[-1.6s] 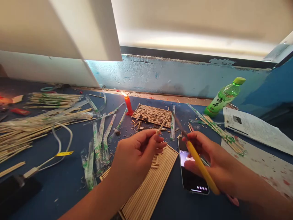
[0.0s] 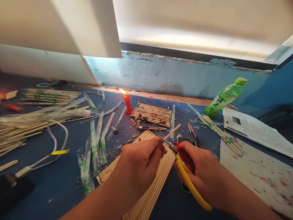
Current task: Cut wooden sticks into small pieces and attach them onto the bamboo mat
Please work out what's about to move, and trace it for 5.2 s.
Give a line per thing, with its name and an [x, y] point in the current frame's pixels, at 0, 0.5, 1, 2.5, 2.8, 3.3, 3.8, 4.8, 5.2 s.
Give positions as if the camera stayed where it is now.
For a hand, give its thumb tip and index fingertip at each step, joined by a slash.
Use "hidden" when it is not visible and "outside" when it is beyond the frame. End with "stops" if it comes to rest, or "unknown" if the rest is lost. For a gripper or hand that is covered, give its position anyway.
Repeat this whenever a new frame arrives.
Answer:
scissors with red and yellow handles: [182, 166] [187, 161] [186, 167] [186, 166] [186, 167] [187, 169] stops
left hand: [159, 147]/[167, 155] [165, 137]/[164, 142] [160, 140]/[162, 147] [165, 137]/[169, 151] [164, 137]/[169, 150] [166, 143]/[167, 156] [167, 143]/[167, 154] [166, 144]/[171, 154] [165, 144]/[168, 153]
right hand: [176, 167]/[180, 165] [177, 164]/[183, 167] [174, 169]/[178, 170] [174, 165]/[178, 166] [173, 164]/[180, 168] [174, 168]/[181, 170] [179, 173]/[180, 173] [175, 176]/[180, 171] [177, 171]/[181, 173]

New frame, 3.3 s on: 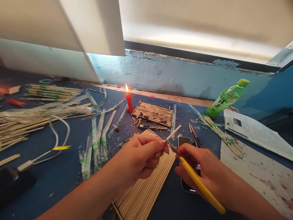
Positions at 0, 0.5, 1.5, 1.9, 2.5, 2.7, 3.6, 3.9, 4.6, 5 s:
scissors with red and yellow handles: [189, 168] [189, 170] [188, 169] [186, 169] [184, 167] [184, 168] [184, 166] [205, 130] [217, 134] [217, 134]
short wooden stick: [173, 134] [171, 133] [173, 134] [171, 134] [171, 133] [170, 133] [172, 130] [169, 130] [177, 141] [177, 138]
left hand: [168, 142]/[169, 154] [169, 141]/[169, 152] [167, 143]/[173, 152] [167, 143]/[170, 152] [165, 145]/[167, 160] [162, 144]/[165, 158] [162, 141]/[163, 155] [170, 139]/[169, 148] [174, 150]/[172, 161] [178, 148]/[175, 156]
right hand: [175, 167]/[182, 170] [180, 172]/[181, 172] [175, 174]/[180, 170] [177, 170]/[182, 172] [172, 165]/[180, 168] [176, 167]/[179, 168] [170, 166]/[178, 163] [196, 133]/[202, 131] [194, 141]/[190, 135] [195, 167]/[183, 138]

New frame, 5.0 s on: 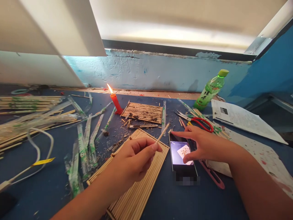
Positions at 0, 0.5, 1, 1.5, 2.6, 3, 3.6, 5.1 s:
short wooden stick: [162, 134] [165, 136] [166, 139] [164, 152] [166, 144] [162, 148] [163, 152] [165, 152]
left hand: [163, 144]/[161, 151] [166, 146]/[163, 154] [166, 147]/[163, 157] [167, 154]/[166, 166] [159, 145]/[157, 160] [157, 143]/[159, 155] [163, 150]/[171, 168] [165, 153]/[170, 167]
right hand: [185, 159]/[172, 133] [181, 155]/[172, 142] [179, 144]/[172, 126] [167, 153]/[162, 153] [171, 145]/[170, 147] [170, 148]/[167, 149] [167, 148]/[165, 150] [168, 151]/[167, 153]

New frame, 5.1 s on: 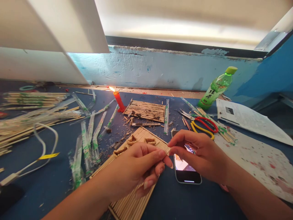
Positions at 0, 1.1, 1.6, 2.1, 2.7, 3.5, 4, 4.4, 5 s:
scissors with red and yellow handles: [201, 125] [192, 145] [175, 167] [172, 167] [180, 164] [177, 167] stops
short wooden stick: [168, 152] [158, 128] [162, 133] [162, 133] [161, 132] [161, 134] [160, 133] stops
left hand: [169, 152]/[173, 167] [149, 138]/[153, 147] [150, 143]/[155, 147] [146, 147]/[157, 148] [153, 135]/[155, 146] [159, 137]/[156, 155] [157, 137]/[156, 154] [158, 134]/[153, 151] [160, 135]/[154, 148]
right hand: [171, 151]/[170, 152] [184, 159]/[174, 140] [170, 192]/[151, 151] [167, 184]/[152, 148] [167, 166]/[160, 159] [164, 168]/[153, 158] [172, 168]/[167, 167] [166, 167]/[164, 168] [165, 168]/[164, 168]

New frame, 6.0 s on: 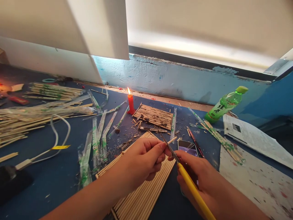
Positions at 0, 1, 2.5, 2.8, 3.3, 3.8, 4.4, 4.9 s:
scissors with red and yellow handles: [186, 177] [190, 179] [218, 137] stops
short wooden stick: [171, 142] [171, 144] [176, 156] [174, 157] [179, 168] [180, 177] [182, 170] [183, 170]
left hand: [167, 143]/[171, 157] [169, 151]/[168, 166] [175, 159]/[171, 174] [165, 159]/[164, 172] [174, 152]/[173, 173] [191, 168]/[181, 193] [184, 168]/[175, 186] [182, 168]/[177, 189]
right hand: [175, 177]/[175, 179] [176, 186]/[176, 183] [180, 158]/[178, 160] [179, 157]/[188, 165] [179, 174]/[187, 181] [177, 186]/[185, 191] [177, 179]/[189, 188] [179, 177]/[181, 175]

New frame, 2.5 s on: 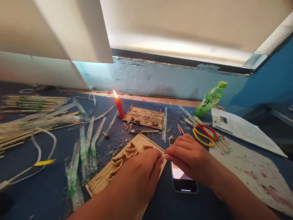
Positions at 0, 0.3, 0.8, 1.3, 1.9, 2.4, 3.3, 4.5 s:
short wooden stick: [164, 156] [162, 157] [166, 167] [167, 176] [169, 169] [170, 168] [169, 164] [171, 161]
left hand: [163, 159]/[160, 173] [154, 160]/[154, 173] [161, 152]/[160, 173] [175, 166]/[167, 191] [170, 166]/[161, 185] [168, 167]/[162, 188] [168, 162]/[158, 181] [169, 166]/[170, 180]
right hand: [167, 158]/[167, 159] [166, 156]/[177, 162] [165, 173]/[175, 178] [164, 185]/[173, 188] [165, 178]/[177, 184] [166, 176]/[168, 174] [168, 168]/[174, 169] [168, 165]/[173, 165]

